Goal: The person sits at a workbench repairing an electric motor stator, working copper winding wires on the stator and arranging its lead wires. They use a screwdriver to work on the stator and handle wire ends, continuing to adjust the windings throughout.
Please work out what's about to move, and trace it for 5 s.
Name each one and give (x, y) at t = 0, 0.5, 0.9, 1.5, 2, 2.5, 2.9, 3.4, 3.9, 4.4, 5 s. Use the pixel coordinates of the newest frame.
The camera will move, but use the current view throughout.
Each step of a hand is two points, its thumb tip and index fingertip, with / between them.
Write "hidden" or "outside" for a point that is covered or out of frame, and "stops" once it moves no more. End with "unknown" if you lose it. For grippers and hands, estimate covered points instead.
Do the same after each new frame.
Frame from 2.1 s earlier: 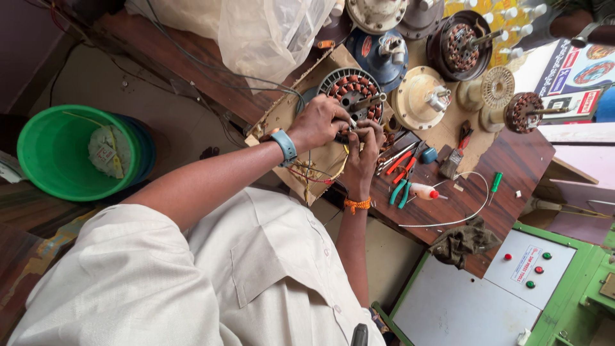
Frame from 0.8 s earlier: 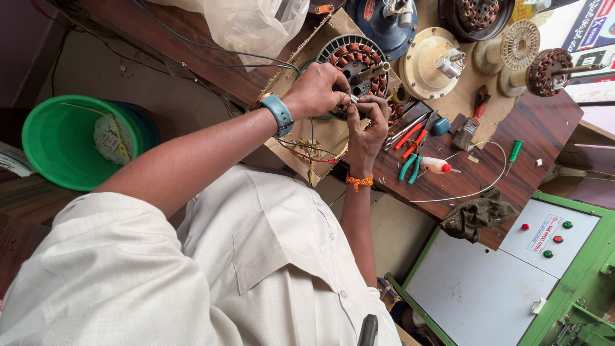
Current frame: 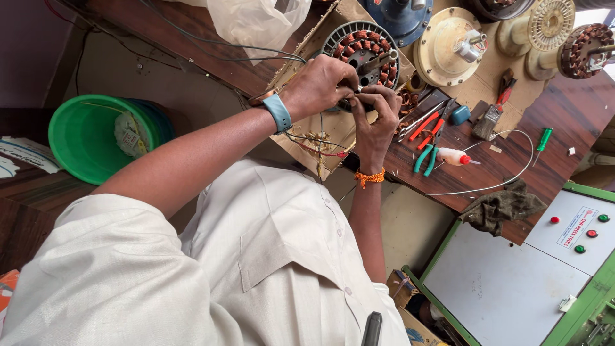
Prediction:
bunch of colored lead wires with white sleeves: (357, 89) (358, 89) (358, 87) (356, 85) (344, 86) (347, 89) (350, 88) (355, 86) (362, 89) (360, 96) (367, 95)
left hand: (352, 92)/(356, 83) (346, 93)/(352, 87) (349, 91)/(346, 87) (354, 88)/(364, 58) (329, 97)/(336, 80) (343, 95)/(338, 85) (347, 87)/(340, 80) (348, 92)/(341, 87) (353, 88)/(344, 87) (362, 101)/(344, 89) (352, 93)/(344, 93)
right hand: (352, 101)/(358, 98) (354, 97)/(359, 93) (353, 95)/(360, 91) (353, 92)/(359, 86) (356, 93)/(359, 88) (354, 94)/(359, 90) (354, 94)/(358, 89) (355, 96)/(360, 92) (361, 101)/(367, 94) (389, 121)/(383, 123) (361, 105)/(368, 100)

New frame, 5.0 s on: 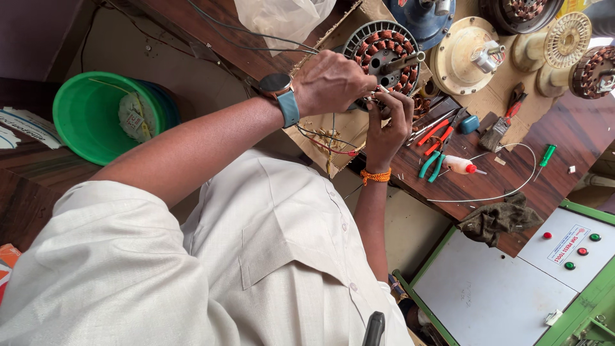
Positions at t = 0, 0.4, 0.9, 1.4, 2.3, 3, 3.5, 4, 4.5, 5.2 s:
left hand: (364, 86)/(355, 85) (369, 94)/(359, 88) (364, 89)/(366, 90) (365, 110)/(389, 88) (361, 92)/(360, 88) (353, 96)/(360, 80) (359, 99)/(360, 84) (373, 192)/(376, 189) (400, 237)/(402, 233) (400, 200)/(397, 196)
right hand: (370, 100)/(379, 95) (375, 99)/(380, 94) (405, 118)/(404, 112) (404, 134)/(404, 127) (390, 173)/(390, 167) (390, 196)/(390, 190) (396, 187)/(394, 182) (387, 227)/(381, 222) (388, 263)/(383, 258) (531, 131)/(540, 138)

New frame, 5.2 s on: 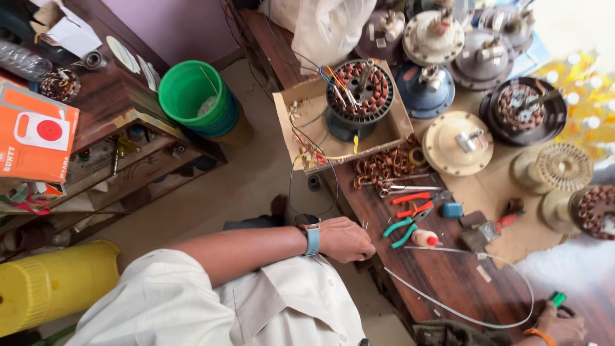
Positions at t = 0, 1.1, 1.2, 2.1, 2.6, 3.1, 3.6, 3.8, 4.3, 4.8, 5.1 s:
green-handled screwdriver: (557, 301) (336, 248) (318, 223) (327, 125) (331, 121) (333, 118) (329, 111) (306, 116) (311, 126) stops
left hand: (359, 259)/(358, 255) (348, 242)/(353, 241) (335, 221)/(340, 220) (346, 127)/(363, 122) (350, 130)/(362, 125) (345, 141)/(357, 124) (346, 135)/(357, 124) (346, 138)/(357, 124) (347, 135)/(357, 129) (347, 138)/(358, 127) (346, 140)/(356, 129)
right hand: (552, 287)/(565, 303) (354, 265)/(354, 257) (343, 250)/(340, 245) (347, 165)/(358, 164) (351, 166)/(358, 168) (345, 162)/(350, 164) (341, 153)/(344, 156) (338, 154)/(346, 153) (342, 159)/(348, 160) stops

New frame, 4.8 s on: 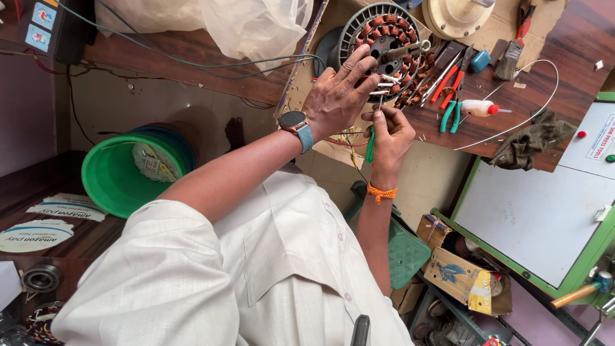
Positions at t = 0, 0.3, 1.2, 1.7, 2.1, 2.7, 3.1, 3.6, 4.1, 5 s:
green-handled screwdriver: (372, 140) (371, 141) (376, 139) (384, 147) (392, 164) (385, 189) (411, 176) (433, 175) (435, 129) (428, 118)
left hand: (367, 92)/(376, 74) (368, 94)/(374, 78) (369, 95)/(374, 77) (365, 95)/(373, 75) (372, 102)/(377, 77) (370, 93)/(384, 83) (358, 91)/(372, 80) (374, 86)/(377, 82) (383, 89)/(376, 83) (380, 83)/(372, 80)
right hand: (378, 111)/(374, 109) (377, 109)/(374, 108) (378, 103)/(371, 105) (379, 98)/(374, 104) (411, 139)/(400, 133) (392, 180)/(407, 169) (405, 177)/(414, 159) (426, 157)/(429, 153) (417, 114)/(438, 103) (415, 96)/(419, 107)

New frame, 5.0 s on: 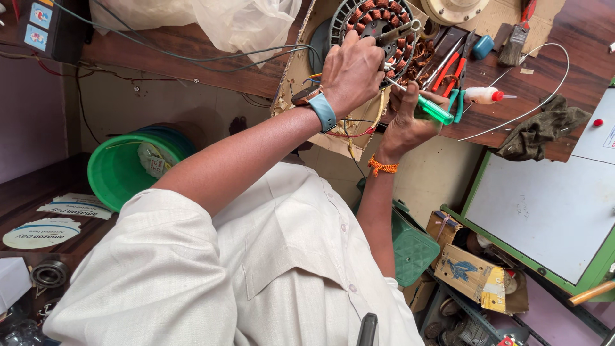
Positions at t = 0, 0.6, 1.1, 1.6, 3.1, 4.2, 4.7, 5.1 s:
green-handled screwdriver: (428, 106) (422, 103) (420, 103) (417, 94) (429, 90) (424, 86) (448, 93) (448, 139)
left hand: (378, 73)/(370, 69) (380, 71)/(373, 66) (380, 67)/(372, 64) (382, 71)/(373, 67) (379, 76)/(376, 71) (375, 81)/(391, 60) (373, 87)/(384, 69) (368, 73)/(366, 63)
right hand: (414, 84)/(419, 95) (412, 82)/(416, 92) (414, 84)/(416, 93) (406, 72)/(410, 87) (401, 78)/(409, 81) (395, 74)/(406, 80) (421, 81)/(424, 83) (441, 115)/(443, 114)

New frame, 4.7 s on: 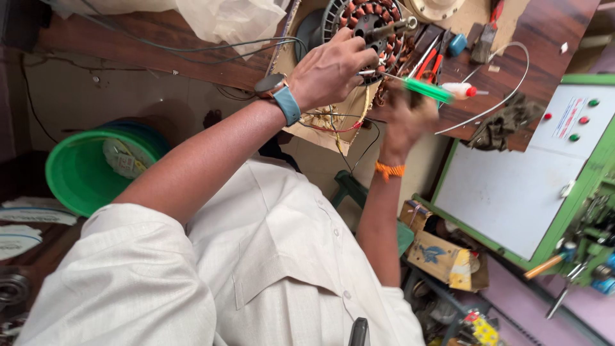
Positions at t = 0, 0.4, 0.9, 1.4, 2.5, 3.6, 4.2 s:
green-handled screwdriver: (420, 87) (419, 132) (358, 166) (358, 166) (358, 166) (358, 166) (319, 223)
left hand: (359, 82)/(370, 64) (354, 67)/(352, 57) (354, 83)/(353, 79) (341, 182)/(344, 179) (389, 159)/(393, 159) (371, 125)/(372, 116) (337, 118)/(329, 104)
right hand: (405, 76)/(407, 79) (420, 109)/(421, 108) (329, 184)/(325, 184) (339, 229)/(337, 226) (328, 270)/(323, 265) (335, 244)/(325, 241) (346, 223)/(337, 221)

